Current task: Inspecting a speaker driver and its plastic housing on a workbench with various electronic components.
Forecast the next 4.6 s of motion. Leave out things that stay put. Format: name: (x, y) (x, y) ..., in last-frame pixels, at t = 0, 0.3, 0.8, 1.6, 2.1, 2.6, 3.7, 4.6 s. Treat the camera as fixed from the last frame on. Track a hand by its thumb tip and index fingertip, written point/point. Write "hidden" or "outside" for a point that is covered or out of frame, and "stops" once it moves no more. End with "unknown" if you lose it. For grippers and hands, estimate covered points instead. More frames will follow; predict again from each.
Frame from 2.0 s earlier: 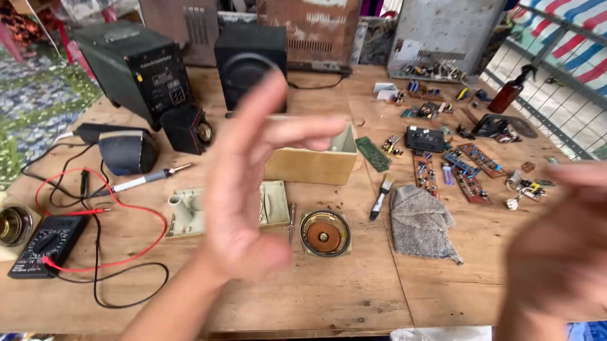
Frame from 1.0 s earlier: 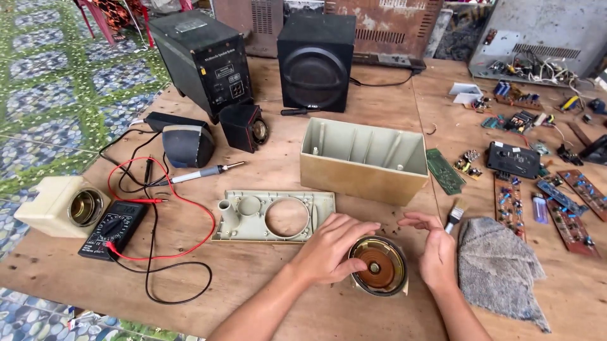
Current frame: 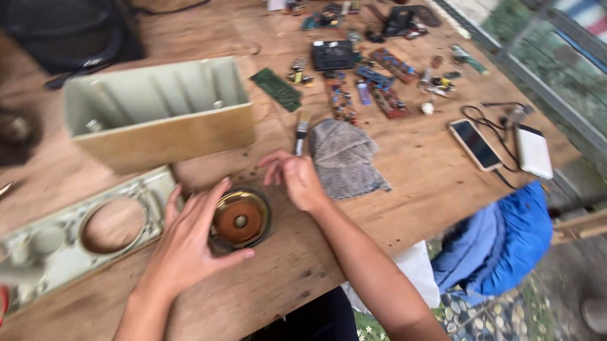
left hand: (253, 254)/(226, 181) (248, 257)/(228, 182) (245, 253)/(227, 184) (243, 262)/(207, 177) (244, 256)/(209, 176) (247, 260)/(213, 178) (247, 253)/(212, 175) (250, 257)/(220, 180)
right hand: (288, 162)/(261, 171) (278, 165)/(260, 164) (276, 150)/(255, 176) (267, 179)/(238, 177) (268, 178)/(241, 171) (270, 175)/(243, 173) (276, 170)/(247, 174) (272, 176)/(247, 177)

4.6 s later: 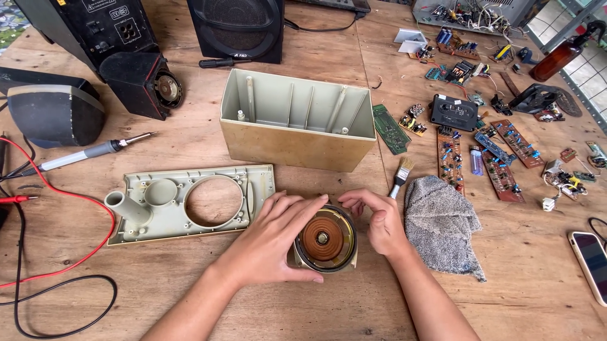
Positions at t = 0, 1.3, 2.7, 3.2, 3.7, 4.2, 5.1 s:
round speaker driver with brown center: (323, 238) (323, 238) (314, 227) (316, 228) (320, 225) (315, 228) (324, 225)
left hand: (323, 285)/(325, 198) (322, 282)/(321, 197) (315, 273)/(309, 190) (311, 271)/(308, 190) (310, 271)/(310, 192) (312, 270)/(309, 189) (305, 242)/(301, 177)
right hand: (381, 217)/(341, 202) (373, 215)/(336, 201) (318, 269)/(322, 190) (323, 266)/(330, 189) (324, 263)/(331, 186) (348, 249)/(333, 181) (375, 189)/(370, 212)

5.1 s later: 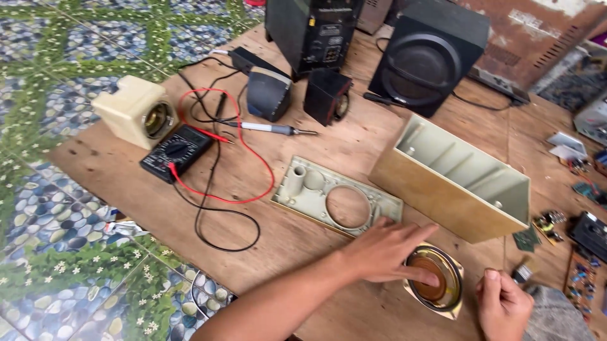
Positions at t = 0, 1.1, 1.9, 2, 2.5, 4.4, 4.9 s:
left hand: (433, 282)/(436, 224) outside (134, 225)/(129, 229) (131, 229)/(126, 226) (142, 225)/(136, 220) unknown
right hand: (493, 270)/(477, 290) (492, 261)/(477, 272) (487, 265)/(474, 272) stops

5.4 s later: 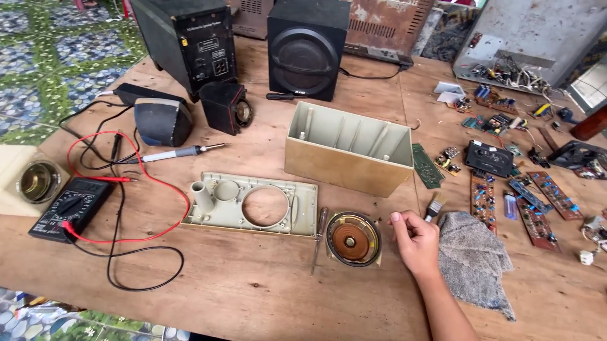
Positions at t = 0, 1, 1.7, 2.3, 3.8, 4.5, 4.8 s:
slim clear-handled tester screwdriver: (319, 238) (319, 238) (319, 238) (319, 238) (319, 238) (320, 204) (335, 227)
left hand: (405, 340)/outside (338, 274)/(353, 196) (333, 274)/(333, 182) (331, 274)/(334, 193) (327, 277)/(336, 203) (320, 208)/(315, 177) (342, 229)/(331, 211)
right hand: (397, 215)/(389, 226) (356, 287)/(362, 206) (412, 242)/(389, 198) (412, 222)/(380, 215) (423, 219)/(426, 214) (399, 228)/(389, 211) (342, 246)/(347, 224)

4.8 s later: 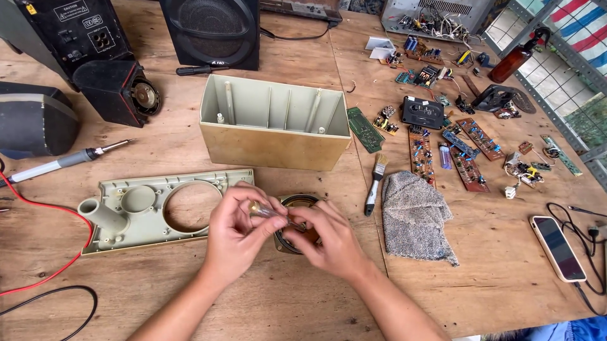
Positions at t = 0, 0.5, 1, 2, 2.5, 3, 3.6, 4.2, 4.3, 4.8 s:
round speaker driver with brown center: (300, 224) (300, 224) (300, 224) (300, 224) (300, 224) (300, 224) (300, 224) (300, 224) (300, 224) (305, 236)
beige plastic speaker front panel: (171, 210) (171, 210) (171, 210) (171, 210) (171, 210) (171, 210) (171, 210) (200, 204) (205, 203) (206, 203)
slim clear-handled tester screwdriver: (275, 216) (347, 199) (340, 195) (339, 198) (331, 201) (321, 204) (360, 192) (354, 194) (352, 195) (333, 203)
left hand: (281, 219)/(265, 201) (315, 268)/(294, 183) (309, 275)/(296, 186) (310, 274)/(298, 187) (309, 274)/(299, 190) (300, 279)/(291, 180) (35, 153)/(126, 176) (112, 170)/(168, 169) (126, 174)/(175, 170) (136, 170)/(178, 174)
right hand: (287, 234)/(288, 210) (333, 198)/(346, 169) (341, 195)/(347, 177) (330, 199)/(333, 191) (323, 204)/(324, 197) (318, 209)/(315, 201) (361, 191)/(357, 184) (361, 191)/(353, 182) (360, 191)/(353, 182) (337, 198)/(332, 189)

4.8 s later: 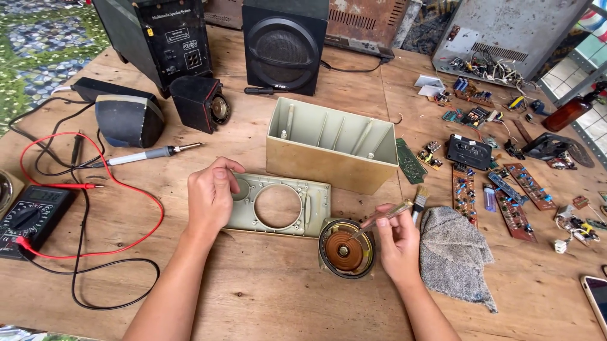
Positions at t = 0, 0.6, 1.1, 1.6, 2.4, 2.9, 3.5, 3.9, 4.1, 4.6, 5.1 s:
round speaker driver with brown center: (346, 249) (348, 251) (352, 271) (350, 272) (333, 266) stops
beige plastic speaker front panel: (261, 205) (263, 206) (268, 203) (280, 202) (305, 209) (302, 205) (292, 201) stops
slim clear-handled tester screwdriver: (379, 221) (370, 221) (362, 231) (363, 229) (434, 211) (423, 212) (423, 211) (419, 212) stops
left hand: (218, 167)/(243, 175) (218, 171)/(242, 178) (231, 169)/(249, 179) (244, 176)/(266, 184) (283, 185)/(275, 184) (277, 195)/(264, 188) (259, 182)/(247, 176) (264, 184)/(252, 180) (261, 184)/(249, 181) stops
right hand: (379, 219)/(375, 210) (372, 218)/(366, 216) (366, 225)/(354, 223) (366, 224)/(354, 220) (447, 207)/(437, 203) (432, 207)/(425, 202) (428, 207)/(421, 201) stops

